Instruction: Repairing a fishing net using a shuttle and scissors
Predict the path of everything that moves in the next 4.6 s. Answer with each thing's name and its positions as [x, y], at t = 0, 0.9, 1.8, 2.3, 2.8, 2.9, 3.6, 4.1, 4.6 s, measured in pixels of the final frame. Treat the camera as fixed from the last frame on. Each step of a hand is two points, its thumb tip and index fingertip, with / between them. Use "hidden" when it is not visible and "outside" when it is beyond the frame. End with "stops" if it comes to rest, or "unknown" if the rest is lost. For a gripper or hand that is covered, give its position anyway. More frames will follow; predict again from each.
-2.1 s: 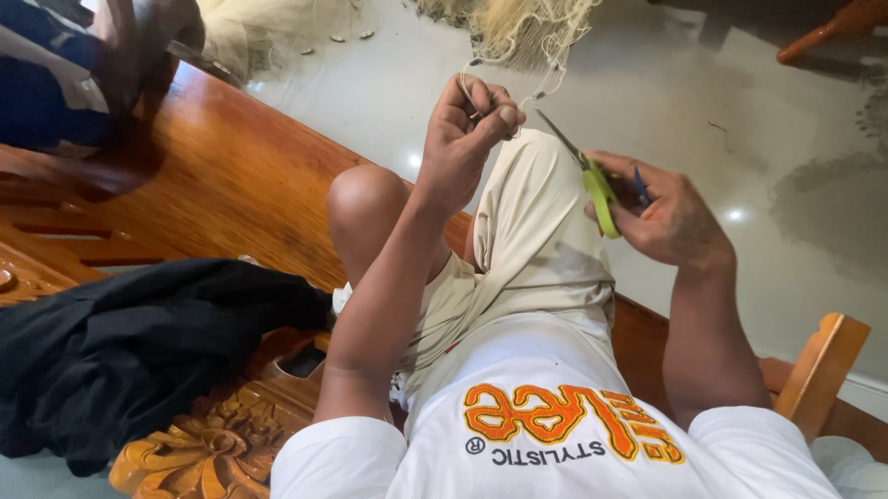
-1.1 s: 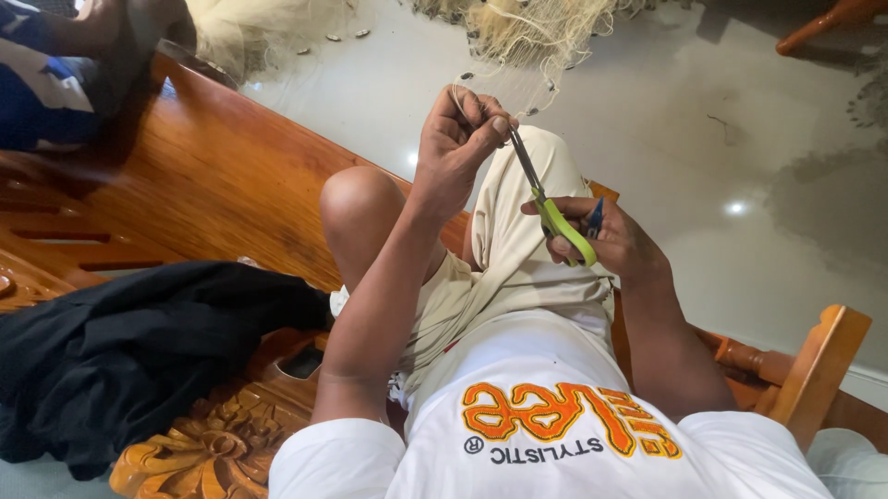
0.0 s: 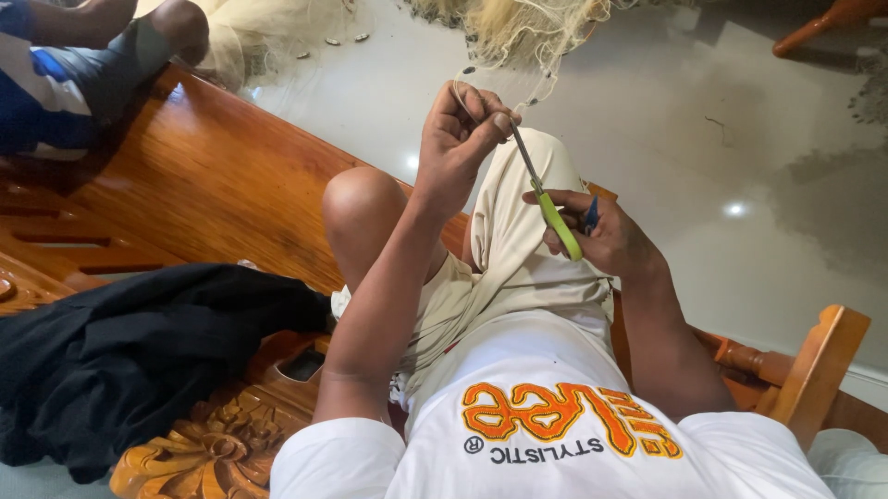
green-handled scissors: [541, 194] [561, 144] [546, 283] [539, 290] stops
blue netting shuttle: [591, 215] [591, 177] [580, 282] [612, 168] [628, 96] [672, 90] [742, 118] [768, 112] [825, 115]
pale yellow fishing net with weights: [530, 30] [523, 30] [528, 28] [532, 21] [571, 22] [564, 19] [537, 25] [529, 28] [524, 30]
left hand: [504, 120]/[477, 119] [488, 121]/[478, 127] [446, 92]/[454, 111] [486, 112]/[480, 103] [524, 147]/[507, 123] [514, 138]/[492, 119] [496, 130]/[472, 115] [489, 127]/[464, 118] [486, 125]/[459, 116]
right hand: [547, 228]/[527, 201] [581, 179]/[578, 124] [579, 298]/[567, 270] [615, 182]/[605, 185] [656, 90]/[642, 109] [719, 85]/[697, 79] [787, 121]/[728, 111] [831, 117]/[749, 97] [877, 118]/[811, 97]

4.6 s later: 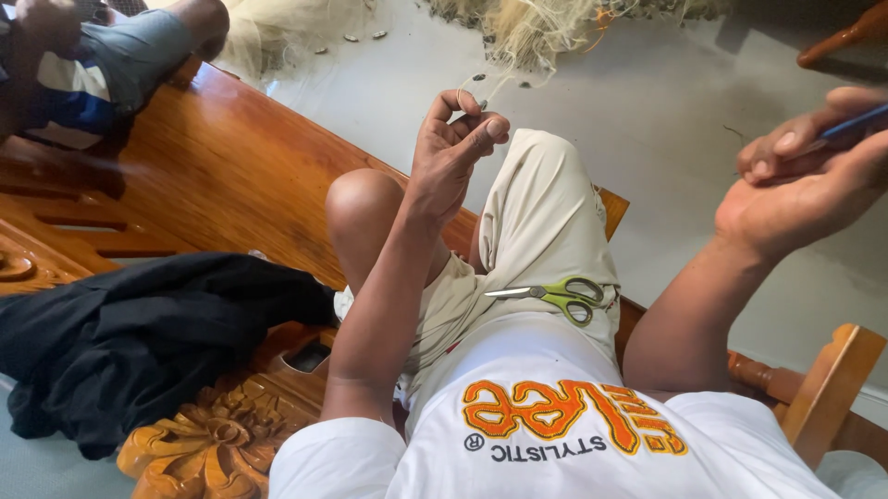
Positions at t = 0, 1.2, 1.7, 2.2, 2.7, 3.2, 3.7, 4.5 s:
blue netting shuttle: [846, 126] [546, 79] [547, 97] [524, 116] [522, 133] [598, 126] [621, 128] hidden
pale yellow fishing net with weights: [541, 30] outside outside outside outside outside outside outside
left hand: [498, 125]/[471, 115] [486, 62]/[466, 51] [436, 63]/[430, 70] [446, 121]/[424, 123] [453, 134]/[430, 134] [541, 123]/[506, 122] [559, 132]/[526, 132] [501, 153]/[470, 159]
right hand: outside/[832, 107] [507, 70]/[509, 61] [495, 89]/[500, 83] [482, 120]/[483, 116] [481, 138]/[477, 136] [565, 126]/[552, 131] [584, 132]/[573, 134] [591, 156]/[535, 144]

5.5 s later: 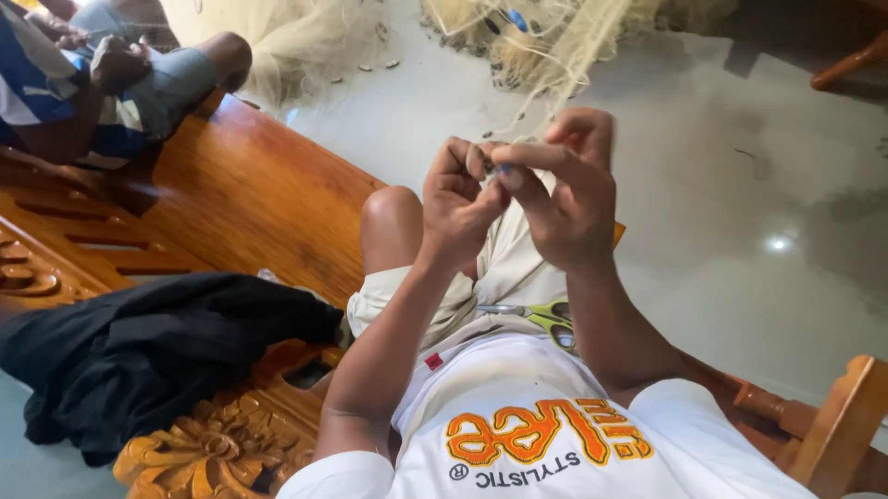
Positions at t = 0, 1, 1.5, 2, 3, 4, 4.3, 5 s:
blue netting shuttle: [504, 169] [535, 149] [570, 193] [693, 272] [538, 228] [536, 179] [518, 182] [528, 195]
pale yellow fishing net with weights: [569, 44] [560, 25] [573, 35] [560, 55] [567, 45] [564, 36] [559, 41] [544, 39]
left hand: [510, 182]/[476, 180] [517, 145]/[484, 144] [501, 162]/[471, 162] [496, 171]/[469, 176] [530, 161]/[502, 157] [471, 157]/[462, 171] [471, 171]/[464, 181] [470, 169]/[459, 182]
right hand: [505, 168]/[500, 145] [546, 158]/[539, 143] [571, 201]/[585, 156] [671, 283]/[660, 254] [521, 222]/[532, 249] [549, 183]/[542, 159] [528, 182]/[527, 167] [519, 192]/[513, 175]

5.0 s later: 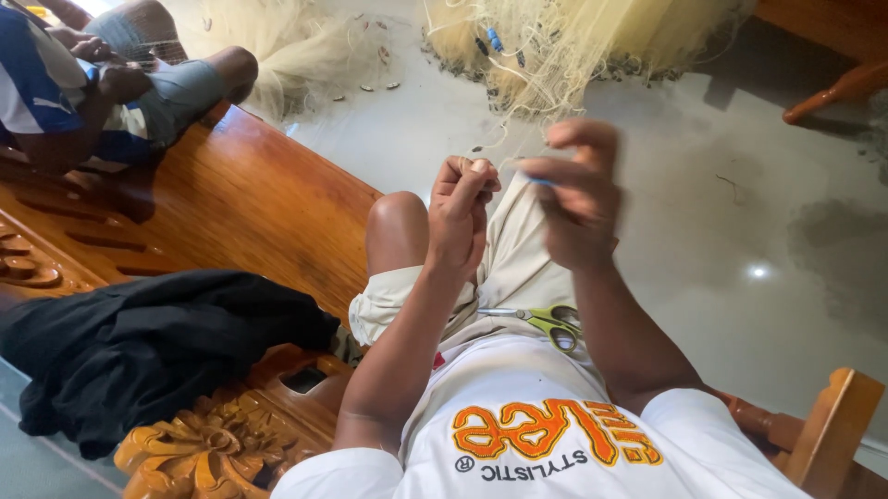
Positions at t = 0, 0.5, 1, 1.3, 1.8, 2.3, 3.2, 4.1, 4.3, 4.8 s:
blue netting shuttle: [544, 182] [618, 221] [558, 316] [588, 303] [550, 185] [515, 201] [618, 226] [651, 214] [560, 182] [519, 182]
pale yellow fishing net with weights: [555, 49] [547, 40] [585, 38] [583, 36] [557, 47] [565, 59] [547, 72] [561, 76] [555, 72] [552, 82]
left hand: [483, 166]/[472, 179] [463, 150]/[457, 166] [530, 158]/[493, 172] [518, 185]/[478, 173] [479, 167]/[471, 183] [483, 187]/[480, 199] [474, 166]/[471, 178] [480, 155]/[479, 156] [471, 163]/[474, 162] [473, 179]/[474, 176]
right hand: [536, 179]/[530, 164] [594, 232]/[603, 210] [517, 303]/[506, 293] [549, 302]/[536, 285] [556, 192]/[556, 170] [517, 200]/[522, 184] [588, 239]/[613, 205] [641, 215]/[621, 185] [582, 176]/[572, 152] [527, 176]/[530, 166]

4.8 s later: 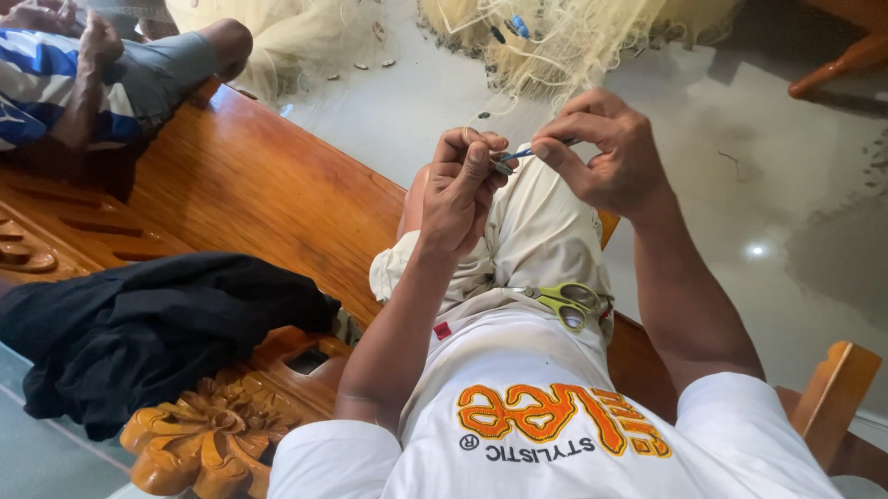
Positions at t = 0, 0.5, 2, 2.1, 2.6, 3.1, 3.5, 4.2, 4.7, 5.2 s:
blue netting shuttle: [526, 152] [525, 161] [862, 405] [712, 418] [540, 143] [638, 133] [578, 194] [633, 61] [668, 112] [550, 195]
pale yellow fishing net with weights: [562, 44] [564, 40] [559, 42] [557, 44] [568, 49] [559, 58] [550, 64] [557, 80] [559, 81] [549, 78]
left hand: [478, 150]/[480, 147] [492, 154]/[493, 155] [519, 158]/[489, 138] [524, 152]/[487, 142] [500, 132]/[489, 155] [505, 160]/[490, 158] [495, 168]/[479, 164] [514, 181]/[497, 176] [512, 182]/[493, 176] [484, 165]/[478, 166]
right hand: [535, 145]/[538, 135] [550, 143]/[560, 118] [760, 379]/[776, 358] [669, 375]/[661, 363] [554, 144]/[542, 135] [619, 136]/[608, 120] [556, 202]/[559, 189] [605, 57]/[581, 61] [622, 105]/[602, 97] [556, 203]/[540, 200]

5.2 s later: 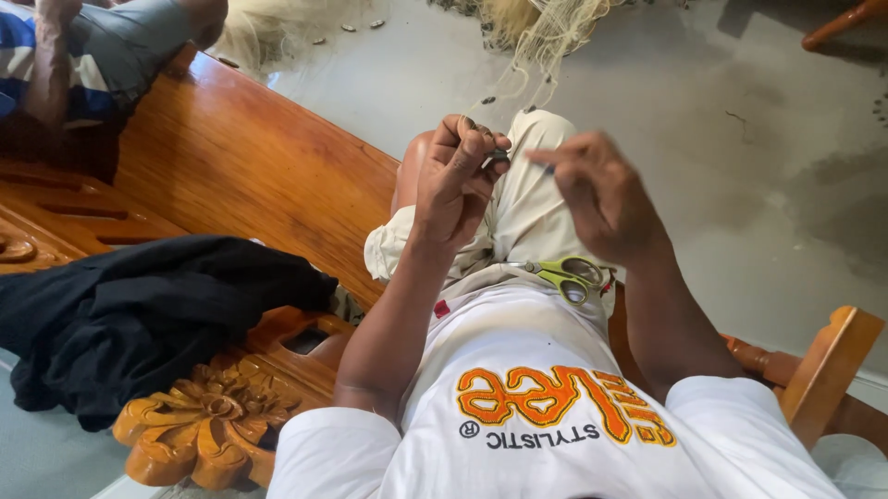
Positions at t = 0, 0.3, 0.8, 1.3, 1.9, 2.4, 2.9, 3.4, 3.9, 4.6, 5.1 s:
blue netting shuttle: [549, 169] [546, 147] [539, 135] [647, 224] [663, 229] [683, 164] [527, 136] [555, 105] [571, 192] [521, 128] [516, 140]
pale yellow fishing net with weights: [548, 35] [551, 34] [563, 25] [558, 25] [560, 29] [564, 24] [564, 23] [577, 22] [526, 12] [558, 16] [551, 16]
left hand: [478, 137]/[471, 138] [478, 137]/[473, 141] [484, 123]/[495, 134] [484, 114]/[496, 123] [502, 140]/[484, 134] [502, 134]/[469, 145] [477, 130]/[471, 143] [505, 130]/[492, 144] [468, 114]/[446, 109] [499, 147]/[458, 129] [458, 126]/[455, 137]
right hand: [556, 178]/[539, 174] [539, 141]/[541, 139] [533, 147]/[543, 106] [586, 239]/[586, 227] [608, 242]/[586, 224] [632, 166]/[618, 162] [537, 140]/[529, 137] [555, 116]/[556, 91] [557, 201]/[550, 183] [525, 131]/[519, 123] [522, 137]/[517, 126]

